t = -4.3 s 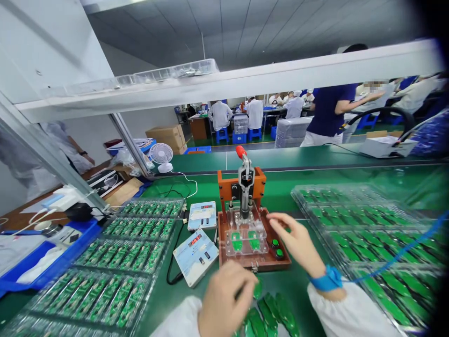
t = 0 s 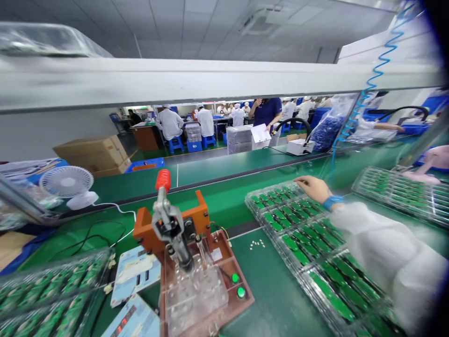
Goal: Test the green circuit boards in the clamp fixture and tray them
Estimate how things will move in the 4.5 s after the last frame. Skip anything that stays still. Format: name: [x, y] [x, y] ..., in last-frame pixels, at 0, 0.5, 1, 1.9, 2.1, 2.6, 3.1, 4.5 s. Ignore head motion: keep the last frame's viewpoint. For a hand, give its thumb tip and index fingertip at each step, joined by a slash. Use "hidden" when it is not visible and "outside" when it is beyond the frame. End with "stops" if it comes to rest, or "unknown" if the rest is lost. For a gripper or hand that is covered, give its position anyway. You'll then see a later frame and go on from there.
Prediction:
red-handled toggle clamp lever: [163, 181] [163, 181] [163, 181] [163, 181] [163, 181] [163, 181] [163, 181] [150, 320]
green circuit board: hidden outside outside outside [170, 330] [186, 312] [186, 316] [176, 332]
green circuit board: hidden outside outside outside [217, 326] [207, 314] [198, 332] [198, 332]
right hand: [292, 181]/[294, 182] outside outside outside [220, 323]/[213, 300] [210, 309]/[208, 297] [222, 283]/[215, 281] [187, 323]/outside

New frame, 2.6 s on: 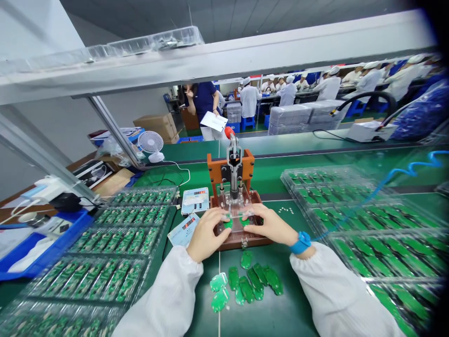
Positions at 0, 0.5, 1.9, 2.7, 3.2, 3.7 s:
red-handled toggle clamp lever: [229, 133] [229, 133] [232, 181] [237, 181] stops
left hand: [228, 228]/[230, 223] [228, 229]/[230, 222] [240, 255]/[240, 259] [203, 229]/[202, 213] [203, 237]/[201, 206] [203, 237]/[199, 204]
right hand: [244, 228]/[243, 221] [255, 213]/[250, 212] [240, 205]/[230, 193] [241, 205]/[236, 193] stops

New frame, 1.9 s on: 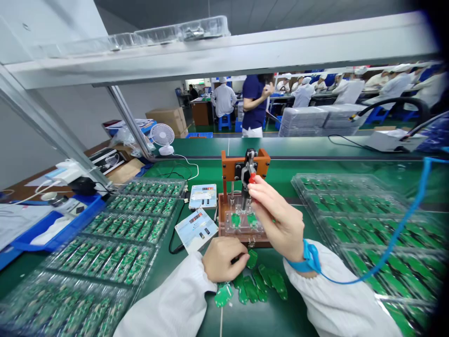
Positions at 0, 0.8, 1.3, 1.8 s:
left hand: [249, 254]/[248, 258] [211, 224]/[211, 209] [210, 233]/[209, 202] [210, 232]/[208, 199]

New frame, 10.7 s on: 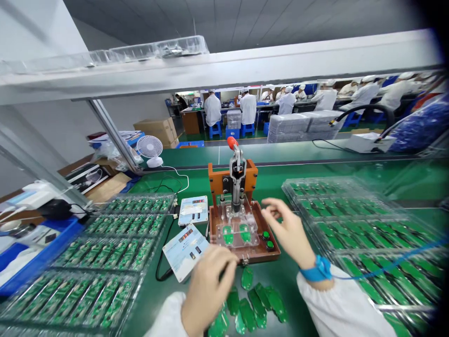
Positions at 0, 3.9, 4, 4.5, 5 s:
green circuit board: [233, 301] [233, 301] [233, 301] [233, 301] [215, 306]
left hand: [233, 260]/[240, 265] [238, 284]/[249, 282] [231, 281]/[241, 280] [201, 313]/[221, 313] [205, 317]/[217, 308]
right hand: [264, 209]/[262, 203] [338, 217]/[329, 211] [335, 269]/[319, 255] [277, 314]/[268, 307] [249, 285]/[246, 277]

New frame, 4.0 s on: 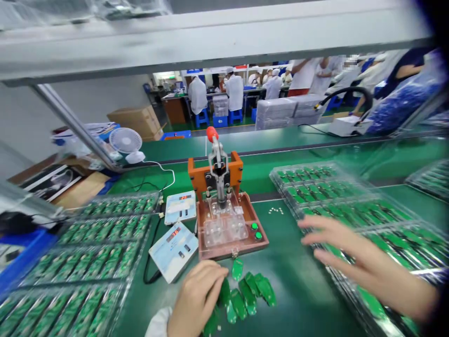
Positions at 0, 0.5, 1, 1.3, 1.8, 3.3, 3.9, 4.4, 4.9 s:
red-handled toggle clamp lever: [212, 134] [212, 134] [212, 134] [212, 134] [212, 134] [212, 134] [213, 179] [220, 198] [223, 198]
green circuit board: [224, 291] [224, 291] [202, 310] [202, 306] [199, 294] [212, 239] stops
green circuit board: [237, 270] [237, 270] [237, 271] [236, 273] [246, 280] [228, 242] stops
left hand: [220, 278]/[229, 275] [191, 312]/[211, 308] [197, 313]/[208, 302] [201, 310]/[206, 302] [200, 295]/[203, 284] [252, 309]/[247, 280] [250, 303]/[247, 281] [249, 300]/[247, 279] [244, 285]/[246, 283]
right hand: [318, 255]/[304, 242] [265, 301]/[257, 296] [238, 276]/[235, 268] [237, 279]/[232, 271] [247, 283]/[243, 271] [236, 144]/[231, 138] [223, 168]/[196, 148] [231, 223]/[213, 223] [229, 225]/[218, 213]

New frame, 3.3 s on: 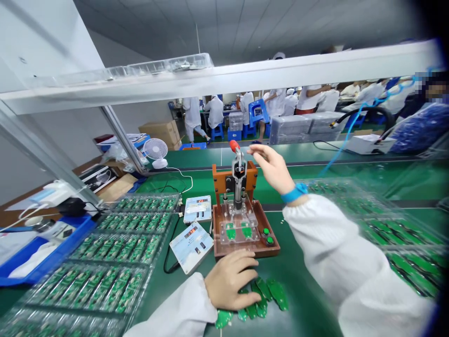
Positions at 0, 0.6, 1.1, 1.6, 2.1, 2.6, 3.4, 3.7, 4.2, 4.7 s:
red-handled toggle clamp lever: [234, 146] [244, 171] [241, 193] stops
left hand: [263, 301]/[259, 277] [261, 296]/[258, 279] [260, 294]/[259, 278] [256, 278]/[258, 279] [207, 238]/[206, 221] [205, 248]/[202, 214] [197, 254]/[197, 215] stops
right hand: [253, 155]/[249, 150] [249, 165]/[232, 153] [249, 213]/[236, 209] [246, 218]/[240, 202] stops

